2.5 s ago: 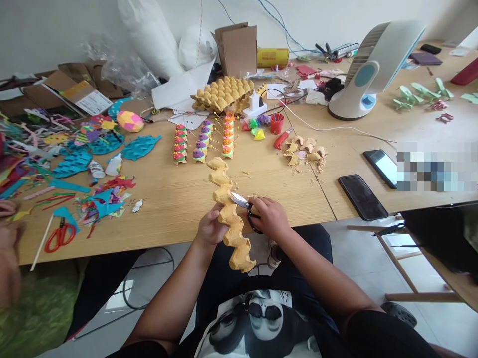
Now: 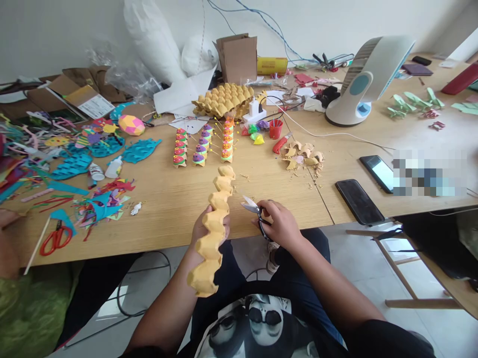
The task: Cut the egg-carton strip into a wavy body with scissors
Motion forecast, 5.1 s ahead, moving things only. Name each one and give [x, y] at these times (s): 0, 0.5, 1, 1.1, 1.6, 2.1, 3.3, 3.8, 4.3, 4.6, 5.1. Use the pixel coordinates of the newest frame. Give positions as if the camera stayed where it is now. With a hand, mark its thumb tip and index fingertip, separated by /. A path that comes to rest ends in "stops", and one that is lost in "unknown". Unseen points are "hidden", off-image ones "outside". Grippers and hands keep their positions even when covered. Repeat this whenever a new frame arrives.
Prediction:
yellow egg-carton strip: [214, 221] [216, 228] [218, 236] [218, 237] [217, 239] [219, 237] [204, 221] [234, 196] [238, 195] [232, 190] [226, 187]
black-handled scissors: [258, 211] [255, 219] [257, 221] [257, 223] [258, 226] [259, 225] [278, 175] [266, 169] [263, 170] [259, 175] [250, 187]
right hand: [254, 218]/[256, 208] [253, 224]/[256, 211] [256, 224]/[257, 216] [258, 225]/[258, 217] [260, 227]/[261, 220] [259, 226]/[262, 219] [268, 169]/[270, 172] [249, 174]/[257, 166] [249, 173]/[254, 168] [247, 178]/[250, 174] [243, 190]/[250, 191]

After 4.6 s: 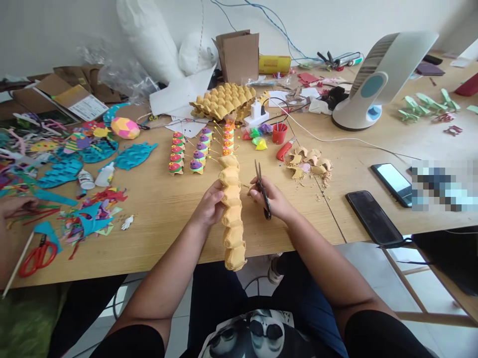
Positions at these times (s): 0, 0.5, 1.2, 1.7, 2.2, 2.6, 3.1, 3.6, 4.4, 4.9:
yellow egg-carton strip: [232, 207] [224, 204] [225, 202] [224, 204] [210, 207] [196, 207] [194, 214] stops
black-handled scissors: [261, 188] [252, 201] [250, 203] [251, 202] [254, 202] [254, 212] [254, 215] stops
left hand: [225, 192]/[232, 180] [217, 188]/[221, 176] [219, 189]/[219, 176] [218, 189]/[218, 175] [202, 177]/[215, 177] [198, 175]/[214, 181] [210, 186]/[221, 183] [212, 190]/[227, 184] stops
right hand: [249, 192]/[251, 185] [244, 204]/[251, 205] [241, 206]/[248, 207] [242, 205]/[251, 207] [242, 209]/[251, 210] [246, 223]/[253, 222] stops

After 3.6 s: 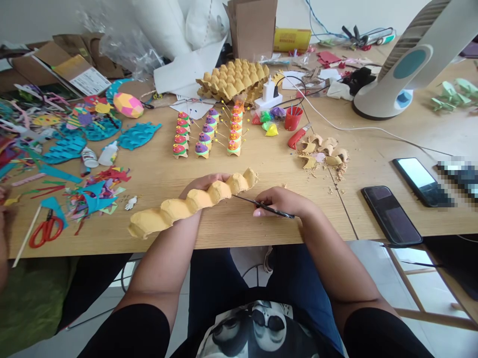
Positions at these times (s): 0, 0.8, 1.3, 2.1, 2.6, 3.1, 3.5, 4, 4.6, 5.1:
yellow egg-carton strip: [198, 199] [198, 197] [198, 198] [234, 203] [237, 205] [233, 204] [233, 200] stops
black-handled scissors: [261, 206] [260, 205] [261, 206] [272, 173] [273, 173] [277, 170] [270, 175] [255, 177] stops
left hand: [219, 174]/[234, 170] [220, 173]/[235, 173] [220, 172]/[232, 171] [236, 177]/[250, 165] [237, 180]/[250, 167] [235, 178]/[246, 170] [231, 174]/[242, 165] [225, 174]/[242, 162] [227, 178]/[241, 168] [226, 177]/[240, 167]
right hand: [251, 214]/[262, 215] [250, 214]/[261, 214] [250, 214]/[261, 213] [252, 181]/[261, 172] [255, 183]/[263, 170] [258, 178]/[266, 167] [256, 178]/[262, 169] [253, 188]/[252, 172] [252, 190]/[250, 175] [256, 186]/[254, 173]

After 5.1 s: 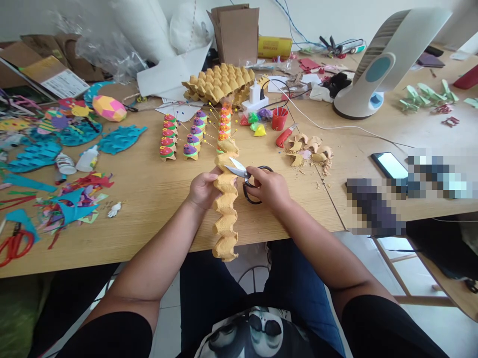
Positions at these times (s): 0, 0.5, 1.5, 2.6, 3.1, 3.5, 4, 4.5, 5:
yellow egg-carton strip: [226, 197] [225, 196] [228, 200] [185, 198] [185, 198] [190, 199] [211, 203] [214, 201] [217, 200]
black-handled scissors: [246, 175] [247, 174] [252, 175] [247, 177] [247, 177] [251, 174] [259, 172] [253, 178] [252, 183]
left hand: [216, 176]/[230, 166] [216, 175]/[229, 166] [223, 179]/[232, 166] [196, 160]/[216, 164] [196, 159]/[216, 165] [200, 164]/[215, 168] [214, 174]/[225, 167] [217, 175]/[226, 166] [218, 175]/[225, 163]
right hand: [247, 184]/[244, 171] [248, 183]/[245, 171] [244, 180]/[248, 171] [242, 181]/[244, 171] [242, 182]/[246, 173] [244, 178]/[248, 171] [247, 176]/[253, 167] [247, 183]/[245, 182] [241, 187]/[244, 188]

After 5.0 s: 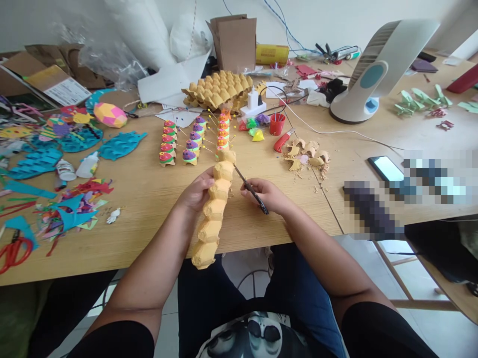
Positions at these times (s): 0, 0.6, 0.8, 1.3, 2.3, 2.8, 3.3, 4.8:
yellow egg-carton strip: [215, 206] [220, 202] [219, 203] [220, 204] [219, 204] [217, 204] [206, 203] [163, 196]
black-handled scissors: [249, 188] [250, 188] [251, 188] [250, 187] [249, 188] [249, 188] [252, 185] [252, 201]
left hand: [216, 181]/[223, 169] [218, 181]/[224, 168] [219, 182]/[224, 169] [220, 183]/[225, 171] [221, 182]/[226, 171] [219, 180]/[225, 172] [210, 169]/[215, 170] [208, 170]/[204, 176]
right hand: [239, 193]/[242, 193] [238, 193]/[245, 193] [238, 191]/[246, 194] [238, 191]/[246, 194] [238, 190]/[246, 193] [236, 189]/[246, 194] [241, 185]/[249, 193] [240, 207]/[251, 210]

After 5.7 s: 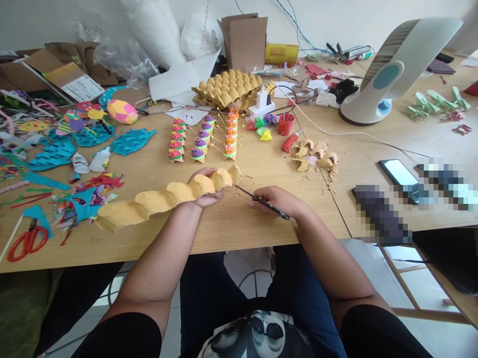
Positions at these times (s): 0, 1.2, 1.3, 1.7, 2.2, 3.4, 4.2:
yellow egg-carton strip: [176, 194] [190, 200] [190, 200] [190, 204] [190, 207] [198, 210] [199, 211]
left hand: [218, 170]/[213, 174] [216, 164]/[216, 165] [217, 164]/[217, 165] [212, 161]/[214, 168] [209, 162]/[210, 179] [213, 171]/[218, 181] [222, 171]/[224, 186]
right hand: [247, 205]/[257, 209] [245, 196]/[260, 203] [244, 197]/[260, 203] [245, 196]/[255, 202] [242, 202]/[250, 203] [242, 198]/[250, 195] [243, 197]/[249, 196]

